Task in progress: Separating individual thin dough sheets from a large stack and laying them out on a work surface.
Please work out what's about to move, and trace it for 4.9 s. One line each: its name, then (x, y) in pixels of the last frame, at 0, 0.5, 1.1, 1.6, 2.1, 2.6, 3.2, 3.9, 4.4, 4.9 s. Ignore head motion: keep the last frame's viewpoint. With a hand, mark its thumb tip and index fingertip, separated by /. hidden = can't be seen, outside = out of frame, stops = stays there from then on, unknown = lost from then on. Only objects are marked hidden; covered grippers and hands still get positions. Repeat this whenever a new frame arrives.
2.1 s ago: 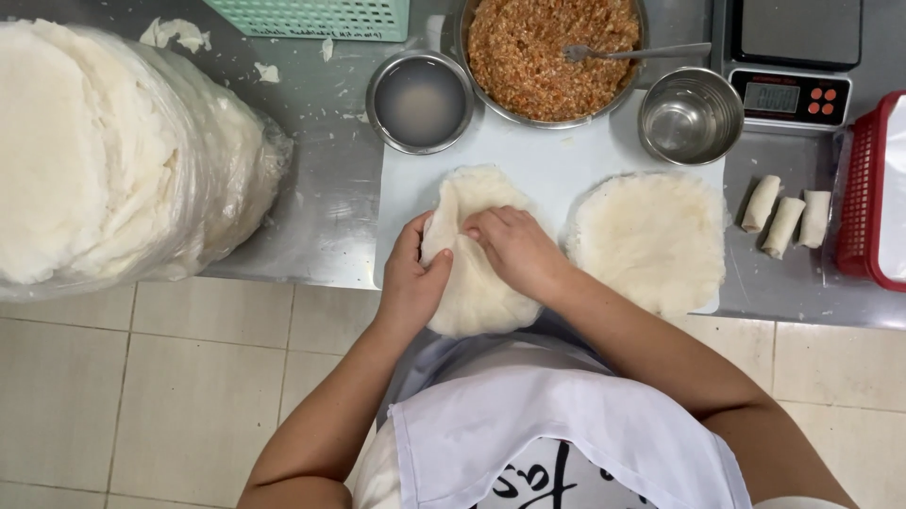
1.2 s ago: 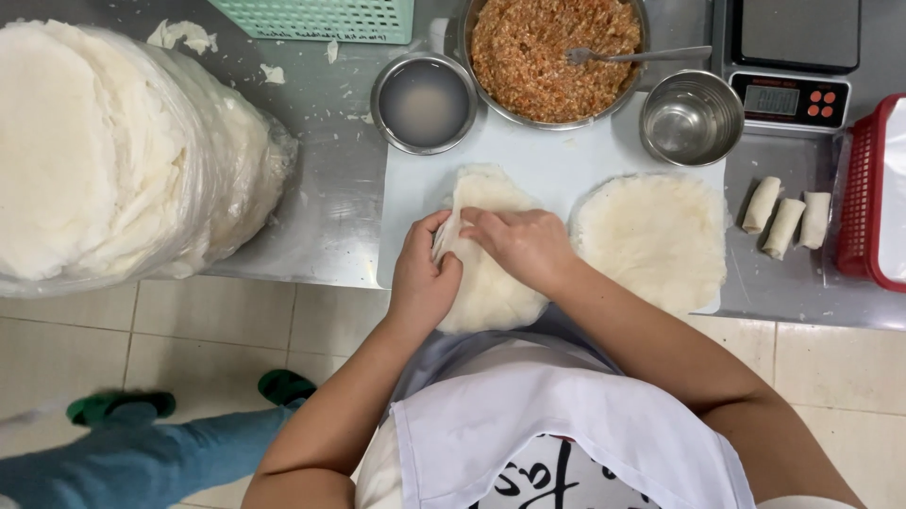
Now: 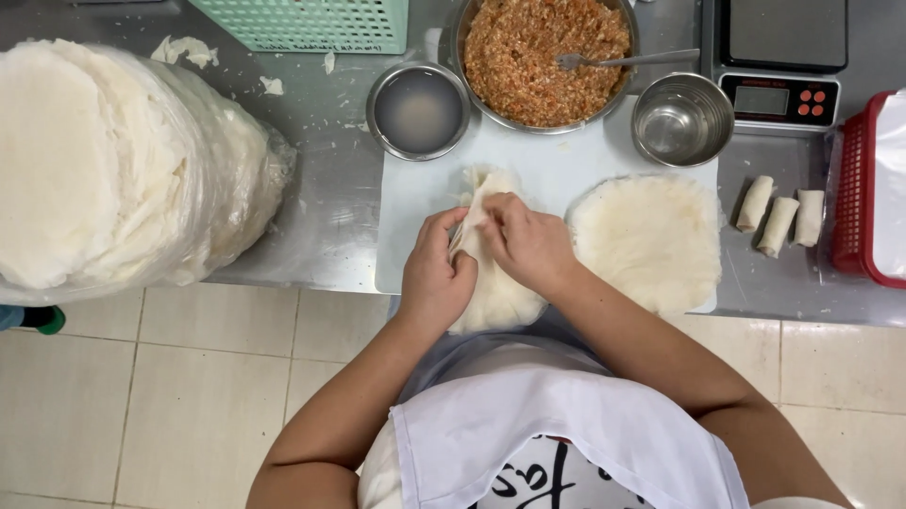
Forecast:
small stack of dough sheets: (488, 263) (490, 261) (382, 227) (477, 236) stops
thin dough sheet: hidden hidden (715, 228) (659, 251) (639, 247) stops
left hand: (457, 259)/(463, 211) (457, 257)/(463, 210) (390, 236)/(371, 191) (424, 225)/(417, 184) (420, 224)/(409, 191) (420, 223)/(409, 193) (419, 246)/(399, 218) (433, 279)/(423, 251) stops
right hand: (483, 218)/(497, 213) (485, 221)/(495, 199) (769, 172)/(766, 170) (714, 194)/(713, 198) (656, 218)/(659, 211) (646, 201)/(653, 184) (654, 264)/(667, 278) (583, 257)/(598, 247) (606, 207)/(614, 196) (599, 257)/(606, 235)

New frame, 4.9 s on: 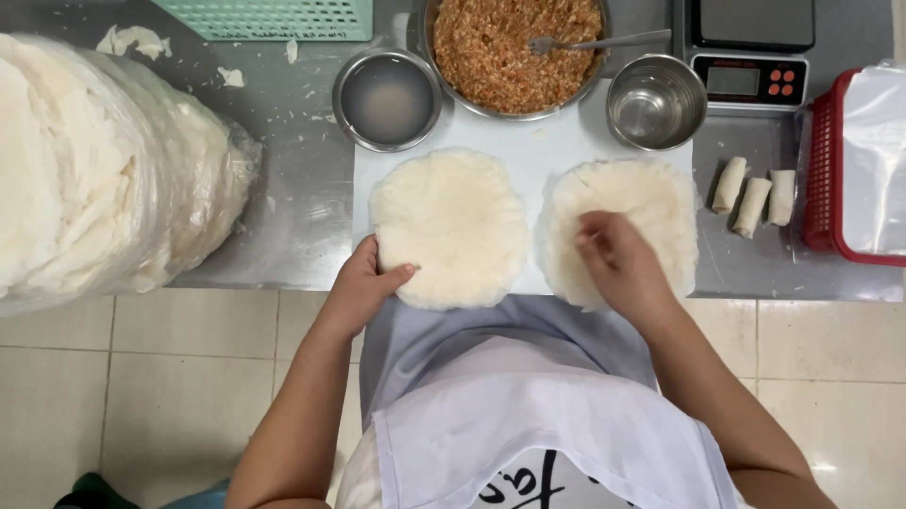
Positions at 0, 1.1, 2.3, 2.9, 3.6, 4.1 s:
small stack of dough sheets: (449, 229) (458, 216) (455, 221) (452, 235) (460, 255) (453, 250)
left hand: (409, 268)/(398, 240) (446, 287)/(432, 226) (447, 259)/(429, 218) (419, 244)/(394, 212) (432, 232)/(414, 203) (380, 228)/(364, 220)
right hand: (578, 245)/(584, 222) (450, 267)/(447, 239) (463, 240)/(465, 220) (481, 236)/(473, 213) (443, 232)/(448, 211) (576, 152)/(577, 155)

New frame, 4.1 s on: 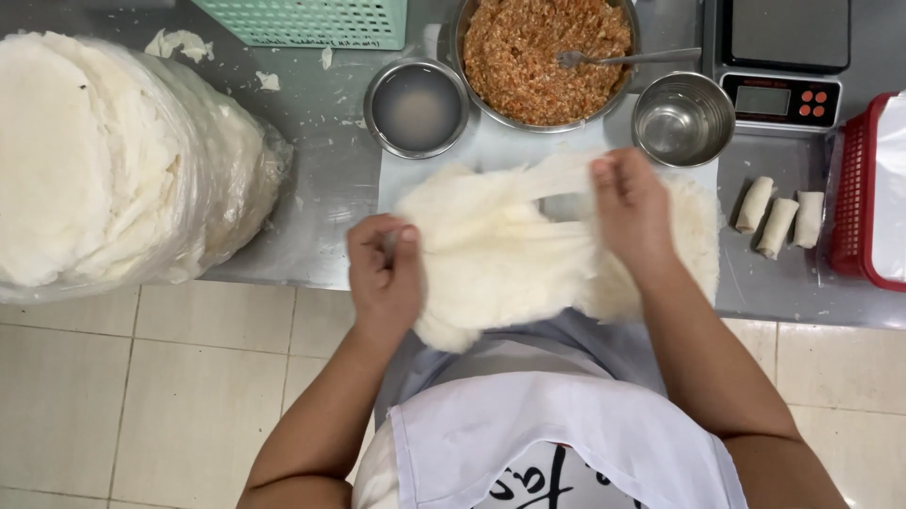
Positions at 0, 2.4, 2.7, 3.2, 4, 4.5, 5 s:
small stack of dough sheets: (474, 254) (432, 233) stops
thin dough sheet: (665, 243) (665, 243) (665, 243) (637, 245) stops
left hand: (404, 230)/(390, 222) (366, 210)/(351, 189) stops
right hand: (600, 164)/(600, 167) (821, 389)/(832, 387) (670, 285)/(674, 266) (656, 240)/(652, 216) (672, 219)/(671, 209) (616, 217)/(627, 210) (641, 260)/(636, 241)

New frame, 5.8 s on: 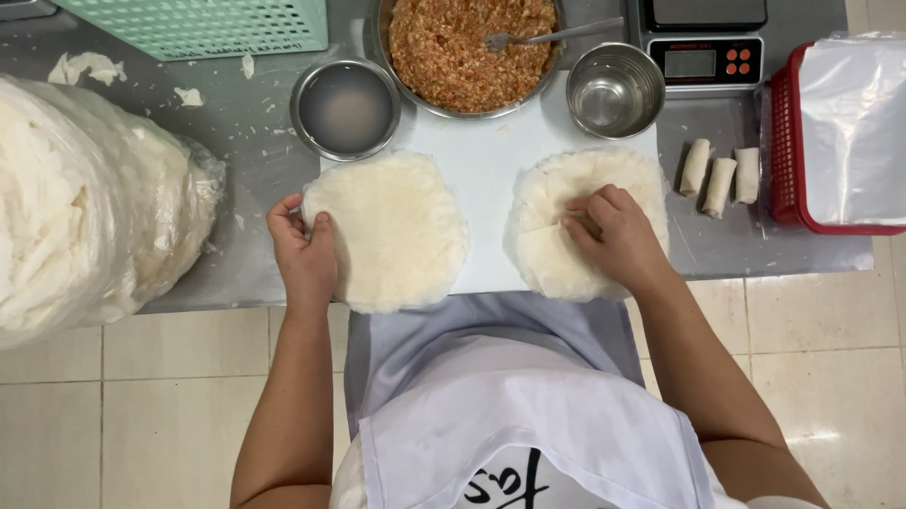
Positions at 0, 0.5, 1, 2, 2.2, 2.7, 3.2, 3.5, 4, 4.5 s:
small stack of dough sheets: (386, 232) (387, 232) (387, 233) (414, 236) (428, 249) (449, 218) (441, 207) (445, 204) (445, 208) (448, 246)
left hand: (319, 218)/(298, 199) (320, 218)/(299, 200) (321, 218)/(298, 199) (383, 204)/(345, 168) (395, 214)/(369, 188) (390, 210)/(361, 187) (423, 280)/(406, 243) (424, 263)/(413, 226) (438, 260)/(420, 224) (410, 290)/(393, 221)
right hand: (568, 224)/(576, 217) (565, 239)/(558, 224) (573, 221)/(581, 218) (629, 243)/(641, 246) (642, 229)/(653, 235) (595, 195)/(610, 163) (421, 274)/(421, 250) (434, 261)/(438, 230) (444, 256)/(443, 239) (458, 215)/(449, 194)

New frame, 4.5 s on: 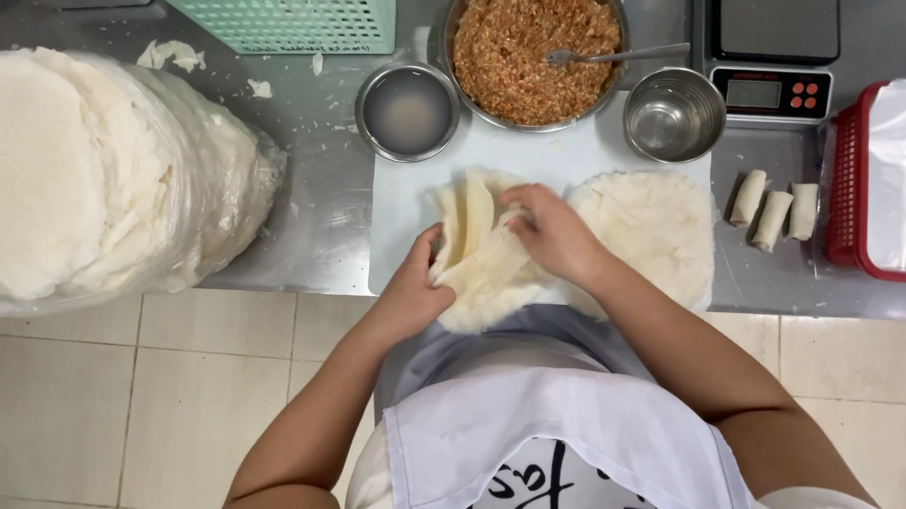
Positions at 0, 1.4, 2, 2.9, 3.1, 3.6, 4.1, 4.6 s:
small stack of dough sheets: (488, 250) (474, 257) (481, 229) (481, 216) stops
thin dough sheet: hidden (533, 232) (662, 231) (634, 242) stops
left hand: (450, 290)/(437, 222) (421, 211)/(434, 207) (411, 183)/(423, 178) (469, 272)/(462, 238) (468, 272)/(465, 240) (474, 273)/(465, 251) (474, 267)/(460, 258) (455, 261)/(459, 253)
right hand: (501, 221)/(493, 200) (545, 174)/(555, 174) (747, 173)/(733, 175) (485, 243)/(476, 225) (470, 254)/(480, 219) (474, 248)/(482, 214) (480, 249)/(485, 229) (486, 245)/(488, 229)

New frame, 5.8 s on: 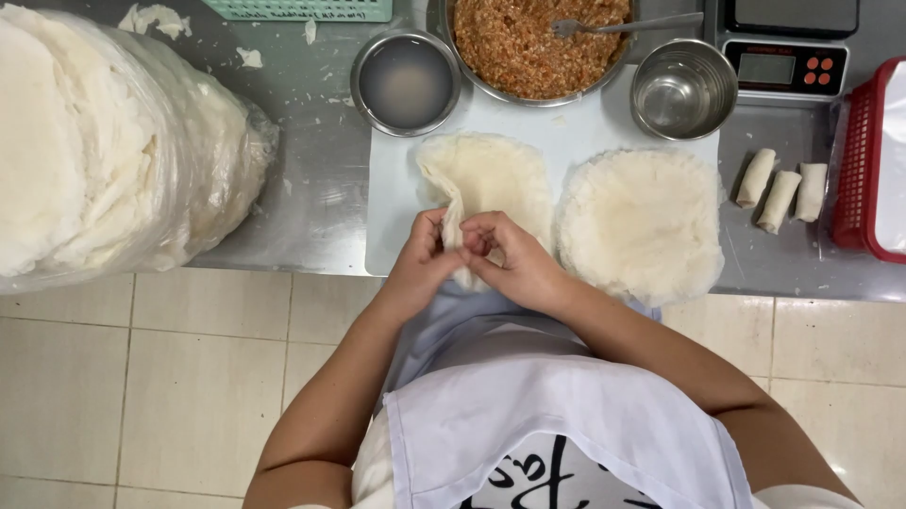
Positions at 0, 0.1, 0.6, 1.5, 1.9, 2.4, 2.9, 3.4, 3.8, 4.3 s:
small stack of dough sheets: (488, 201) (488, 202) (481, 204) (472, 215) (472, 229) (483, 228) (484, 223) (489, 226) stops
left hand: (462, 250)/(458, 217) (464, 251)/(458, 217) (456, 247)/(450, 213) (450, 247)/(430, 221) (450, 266)/(427, 215) (442, 247)/(436, 214) (449, 227)/(426, 190) (450, 209)/(447, 192) (454, 209)/(455, 196) (452, 211)/(456, 192)
right hand: (467, 260)/(466, 227) (468, 258)/(465, 229) (483, 238)/(483, 226) (486, 217)/(477, 215) (486, 219)/(477, 206) (494, 221)/(494, 208) (480, 225)/(485, 211) (471, 212)/(467, 199) (497, 199)/(493, 182) (505, 214)/(495, 191)

